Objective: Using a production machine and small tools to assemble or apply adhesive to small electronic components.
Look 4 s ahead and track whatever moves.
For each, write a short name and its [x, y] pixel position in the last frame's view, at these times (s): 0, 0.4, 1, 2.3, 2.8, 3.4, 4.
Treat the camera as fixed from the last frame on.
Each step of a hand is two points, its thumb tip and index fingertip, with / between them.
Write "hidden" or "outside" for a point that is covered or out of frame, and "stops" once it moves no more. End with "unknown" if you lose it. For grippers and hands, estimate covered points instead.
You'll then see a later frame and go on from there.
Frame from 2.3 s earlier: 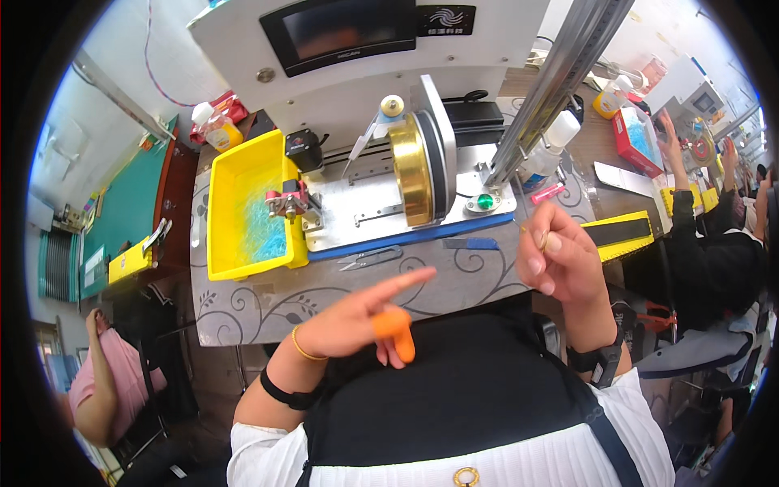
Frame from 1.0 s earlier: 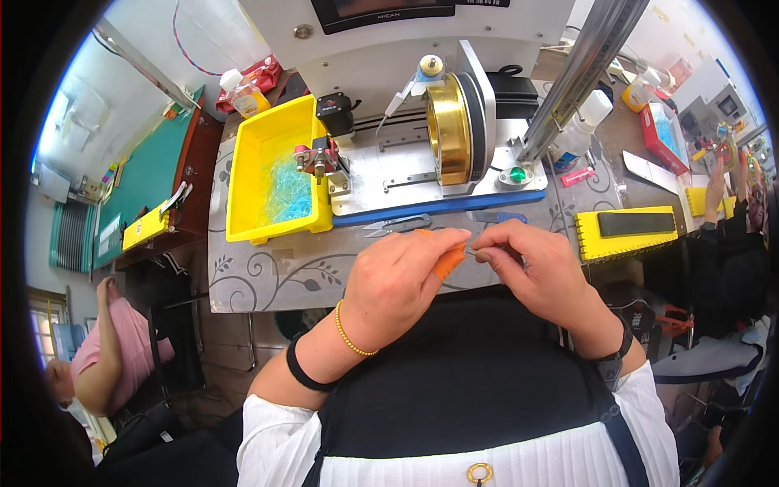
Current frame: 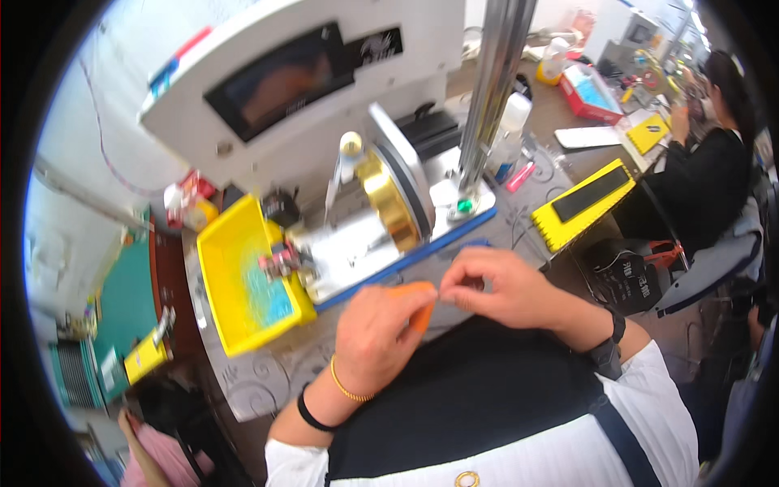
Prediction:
left hand: [423, 307]/[432, 297] [410, 317]/[412, 306] [536, 301]/[553, 260] [559, 275]/[562, 214] unknown
right hand: [453, 301]/[450, 294] [427, 305]/[424, 296] [659, 253]/[650, 252] [626, 201]/[627, 201] [645, 214]/[647, 209] [628, 203]/[627, 207] [642, 193]/[640, 196]

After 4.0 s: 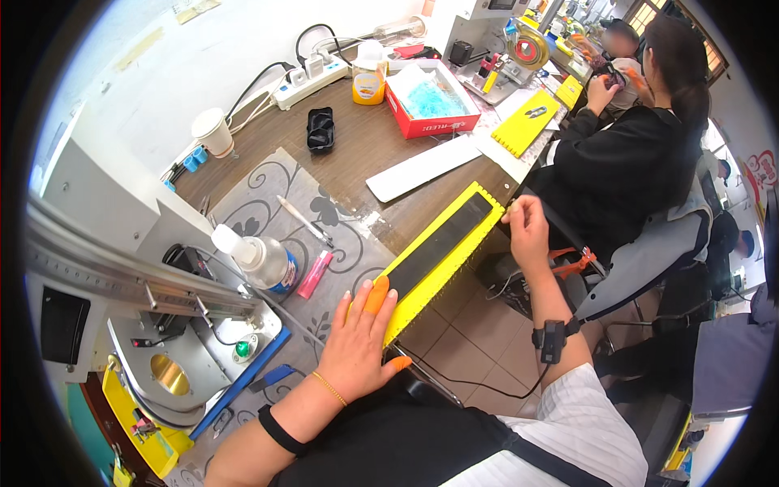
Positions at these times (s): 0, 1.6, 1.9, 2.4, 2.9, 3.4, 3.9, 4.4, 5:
thin strand with small brass tip: [510, 208] hidden [228, 224] [225, 230] hidden hidden hidden hidden hidden
left hand: [407, 362]/[392, 293] [243, 374]/[264, 368] [249, 338]/[273, 334] [263, 353]/[278, 349] [276, 377]/[288, 373] [289, 395]/[297, 389] [298, 400]/[300, 391] [295, 394]/[299, 386] [291, 376]/[298, 371]
right hand: [514, 208]/[513, 211] [232, 330]/[242, 323] [226, 239]/[232, 240] [209, 251]/[221, 251] [246, 258]/[258, 256] [274, 345]/[283, 362] [293, 353]/[302, 380] [265, 298]/[267, 312] [261, 304]/[263, 293]

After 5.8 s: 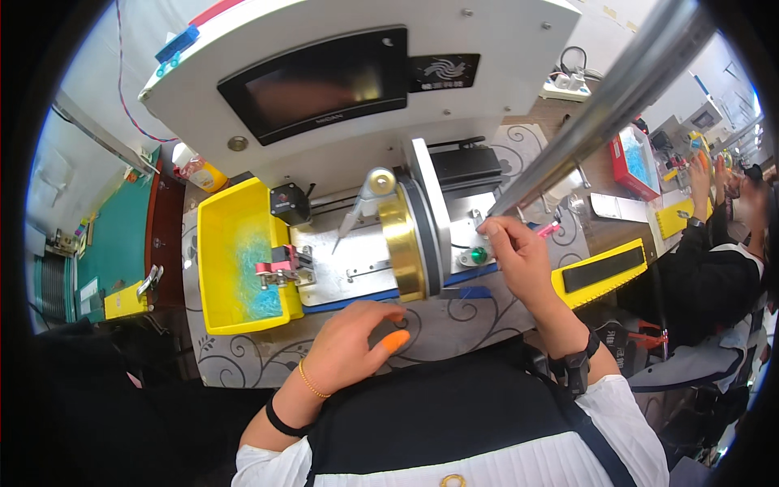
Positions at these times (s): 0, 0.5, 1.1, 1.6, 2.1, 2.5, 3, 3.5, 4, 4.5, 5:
left hand: [397, 334]/[399, 312] [403, 241]/[421, 217] [399, 232]/[407, 225] [352, 297]/[350, 284] [334, 311]/[333, 304] [295, 317]/[298, 294] [300, 315]/[305, 290] [306, 320]/[306, 295] [257, 344]/[295, 284] [271, 373]/[312, 276] [356, 387]/[302, 299]
right hand: [493, 225]/[482, 229] [460, 233]/[455, 228] [428, 215]/[417, 220] [401, 340]/[379, 329] [348, 312]/[352, 305] [319, 275]/[324, 270] [316, 267]/[321, 261] [321, 262]/[329, 258] [321, 331]/[311, 301] [332, 315]/[331, 302] [329, 337]/[323, 322]

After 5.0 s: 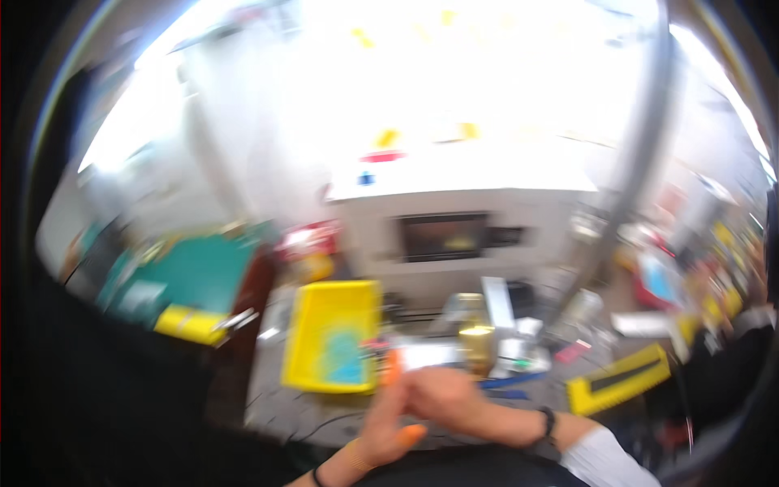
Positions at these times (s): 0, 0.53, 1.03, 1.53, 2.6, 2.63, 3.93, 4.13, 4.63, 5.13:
left hand: [426, 432]/[400, 365] [415, 421]/[401, 361] [389, 397]/[401, 370] [405, 398]/[426, 371] [420, 399]/[446, 381] [419, 397]/[445, 379] [405, 384]/[419, 353] [365, 383]/[376, 344] [359, 407]/[392, 348] [416, 400]/[404, 356]
right hand: [407, 401]/[407, 387] [397, 398]/[407, 391] [430, 386]/[423, 387] [425, 389]/[423, 398] [428, 393]/[415, 400] [429, 392]/[416, 400] [440, 387]/[438, 389] [420, 383]/[426, 376] [413, 387]/[413, 380] [439, 386]/[437, 384]

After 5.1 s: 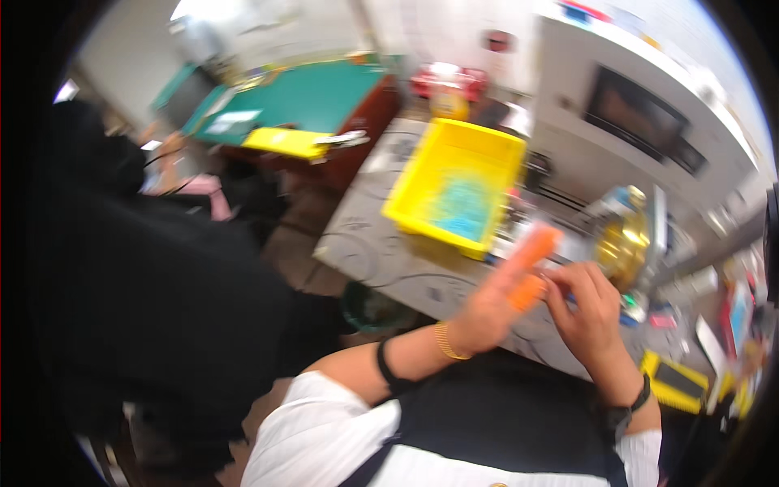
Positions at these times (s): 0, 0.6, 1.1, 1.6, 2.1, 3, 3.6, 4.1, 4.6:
left hand: [536, 283]/[538, 227] [549, 243]/[568, 245] [562, 232]/[569, 228] [566, 260]/[580, 258] [564, 236]/[566, 235] [526, 234]/[542, 235] [503, 227]/[496, 228] [513, 225]/[503, 224] [517, 208]/[511, 206]
right hand: [559, 279]/[563, 274] [614, 180]/[628, 194] [565, 204]/[567, 187] [594, 247]/[597, 242] [593, 257]/[602, 228] [550, 262]/[551, 253] [564, 340]/[565, 329] [575, 328]/[575, 323] [578, 317]/[579, 306]

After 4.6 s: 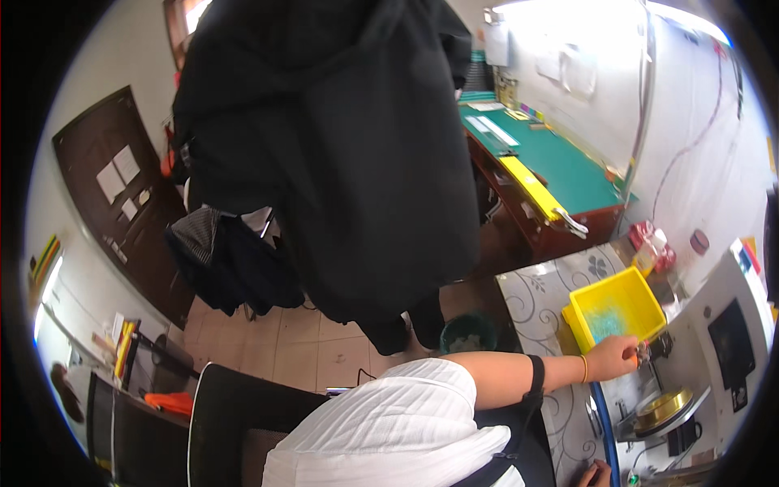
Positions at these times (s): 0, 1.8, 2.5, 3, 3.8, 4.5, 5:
left hand: [630, 360]/[628, 356] [617, 371]/[614, 364] [617, 378]/[616, 371] [611, 351]/[611, 349] [615, 366]/[615, 363] [616, 372]/[619, 366] [615, 373]/[618, 366]
right hand: [593, 467]/[598, 462] [580, 473]/[583, 469] [577, 483]/[580, 481] unknown

